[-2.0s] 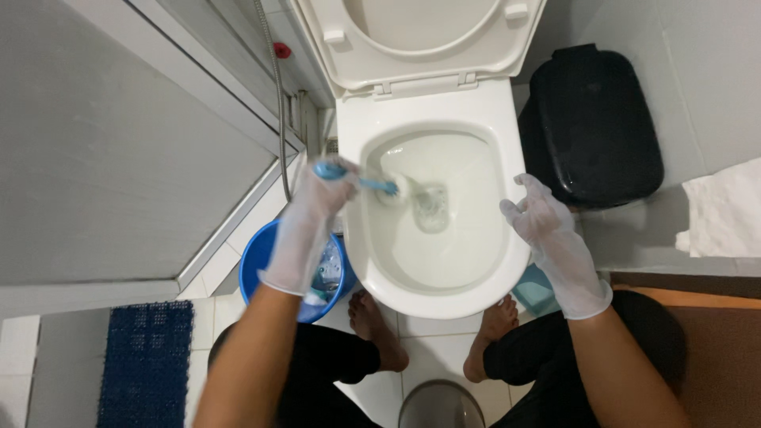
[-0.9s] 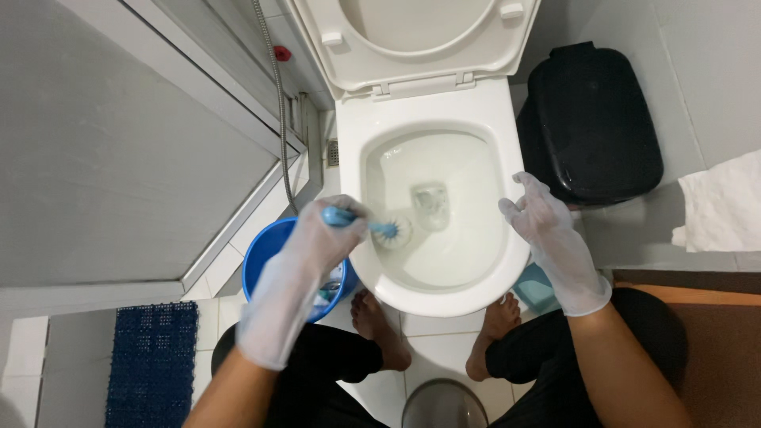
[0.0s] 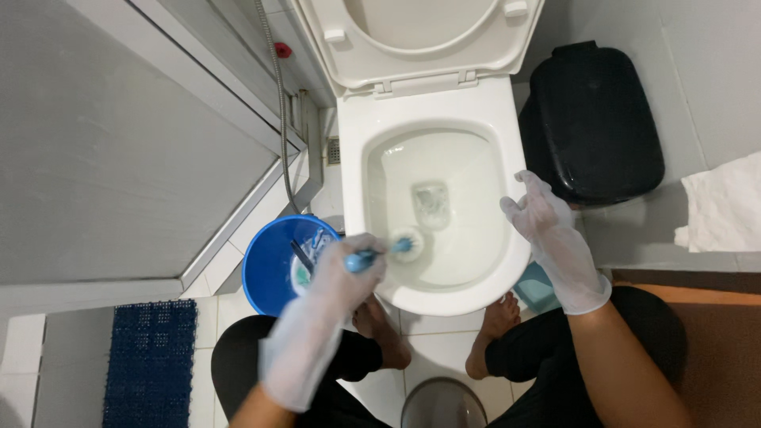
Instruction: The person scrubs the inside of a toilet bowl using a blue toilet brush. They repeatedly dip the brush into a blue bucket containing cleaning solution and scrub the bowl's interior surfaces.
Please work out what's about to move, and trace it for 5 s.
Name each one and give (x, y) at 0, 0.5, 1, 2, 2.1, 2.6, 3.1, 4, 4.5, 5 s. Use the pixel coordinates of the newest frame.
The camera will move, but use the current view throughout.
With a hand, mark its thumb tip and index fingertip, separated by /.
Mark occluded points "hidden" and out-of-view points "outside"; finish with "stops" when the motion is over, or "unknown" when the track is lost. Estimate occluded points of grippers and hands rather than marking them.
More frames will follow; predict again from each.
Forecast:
blue toilet brush with white bristles: (388, 250) (365, 215) (363, 215) (378, 206) (388, 212) (364, 181) (362, 167) (351, 175) (388, 214) (384, 230)
left hand: (379, 265)/(383, 256) (361, 230)/(362, 218) (354, 221)/(356, 215) (374, 217)/(376, 207) (381, 222)/(383, 213) (358, 190)/(358, 181) (357, 167)/(357, 159) (340, 173)/(345, 166) (383, 217)/(383, 209) (370, 232)/(372, 226)
right hand: (502, 201)/(519, 181) (506, 209)/(514, 187) (498, 204)/(515, 183) (505, 209)/(513, 180) (513, 217)/(513, 185) (539, 232)/(505, 202) (500, 200)/(518, 178) (504, 209)/(511, 184) (499, 201)/(518, 178) (508, 216)/(527, 193)

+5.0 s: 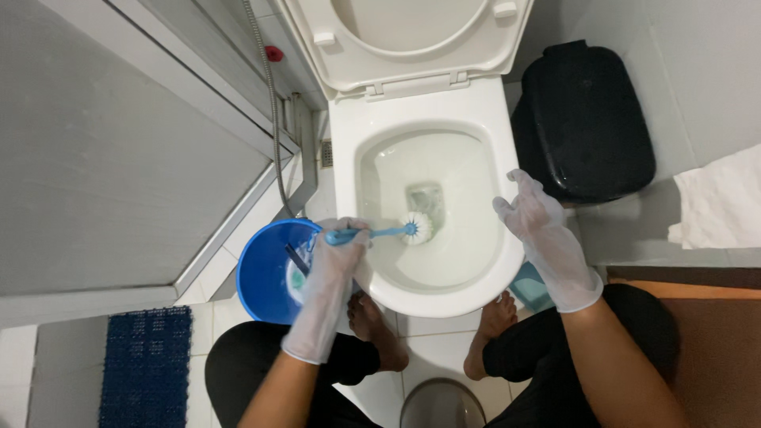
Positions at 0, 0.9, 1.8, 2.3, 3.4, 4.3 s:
blue toilet brush with white bristles: (382, 233) (393, 245) (359, 217) (352, 189) (423, 240) (501, 236)
left hand: (367, 235)/(369, 229) (382, 255)/(386, 247) (352, 222)/(348, 214) (352, 204)/(350, 194) (442, 268)/(438, 254) (360, 222)/(338, 187)
right hand: (506, 217)/(524, 194) (504, 211)/(520, 188) (523, 228)/(503, 210) (512, 218)/(502, 206) (438, 251)/(433, 254) (536, 246)/(551, 242)

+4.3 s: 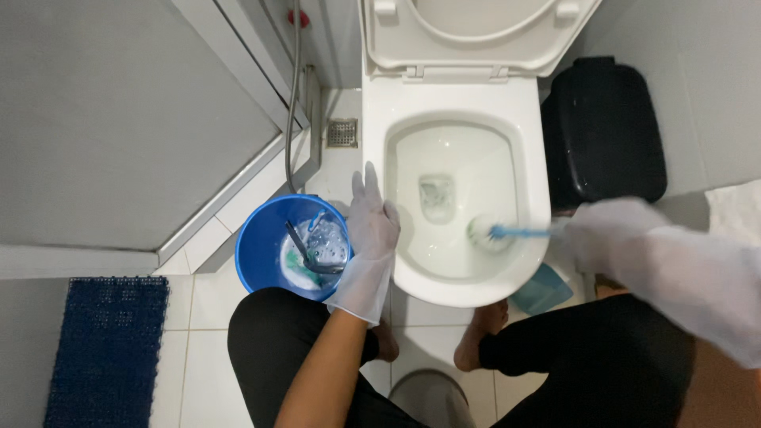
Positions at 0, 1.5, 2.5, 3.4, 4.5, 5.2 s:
blue toilet brush with white bristles: (527, 233) (537, 201) (513, 186) (491, 179) (532, 150) (522, 152)
right hand: (564, 245)/(574, 242) (572, 221)/(590, 237) (548, 212)/(553, 232) (539, 199)/(509, 177) (576, 168)/(573, 180) (565, 177)/(564, 186)

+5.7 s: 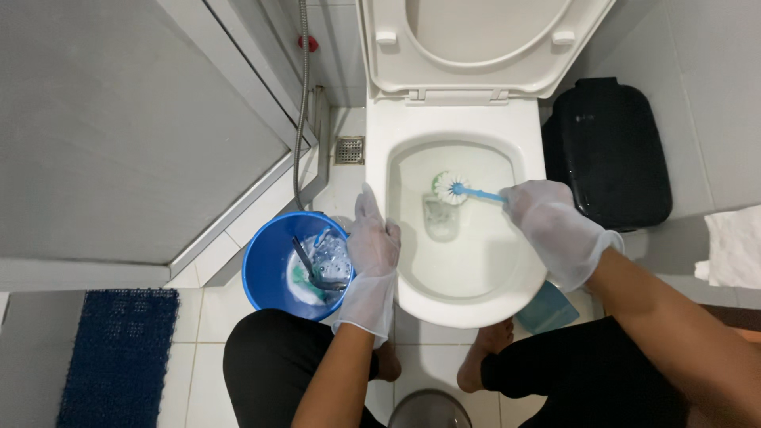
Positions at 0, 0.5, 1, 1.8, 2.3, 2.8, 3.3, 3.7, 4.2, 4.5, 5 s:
blue toilet brush with white bristles: (485, 195) (504, 191) (462, 192) (481, 199) (459, 230) (455, 207) (473, 229) (469, 240) (433, 240) (427, 206) (440, 224)
left hand: (388, 226)/(362, 188) (386, 226)/(362, 188) (386, 227)/(361, 187) (389, 227)/(362, 187) (389, 226)/(364, 188) (389, 227)/(363, 188) (388, 227)/(365, 189) (470, 273)/(468, 241) (446, 261)/(442, 255) (400, 227)/(401, 224) (415, 234)/(416, 241)
right hand: (524, 210)/(516, 214) (534, 189)/(535, 188) (500, 188)/(502, 198) (503, 212)/(512, 223) (497, 251)/(497, 248) (479, 217)/(485, 223) (496, 230)/(495, 234) (469, 265)/(462, 257) (532, 187)/(534, 182) (518, 209)/(524, 184) (514, 199)/(522, 183)

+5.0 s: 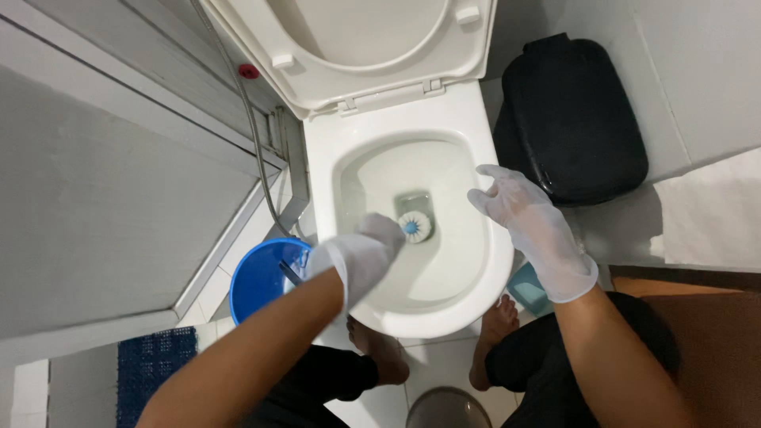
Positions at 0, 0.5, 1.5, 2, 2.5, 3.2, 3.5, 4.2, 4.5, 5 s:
blue toilet brush with white bristles: (402, 229) (399, 200) (406, 197) (401, 231) (407, 199) (398, 191) (405, 204) (389, 182) (398, 206) (383, 181)
left hand: (376, 244)/(381, 250) (374, 208)/(380, 211) (380, 204)/(383, 208) (376, 248)/(375, 253) (380, 210)/(384, 212) (368, 193)/(371, 200) (386, 202)/(384, 209) (360, 180)/(363, 185) (378, 204)/(383, 205) (380, 191)/(393, 190)
right hand: (470, 190)/(480, 170) (472, 190)/(485, 168) (477, 196)/(488, 167) (473, 195)/(486, 169) (474, 192)/(487, 167) (473, 193)/(487, 167) (475, 195)/(487, 167) (478, 213)/(490, 183) (463, 182)/(479, 153) (471, 194)/(488, 166)

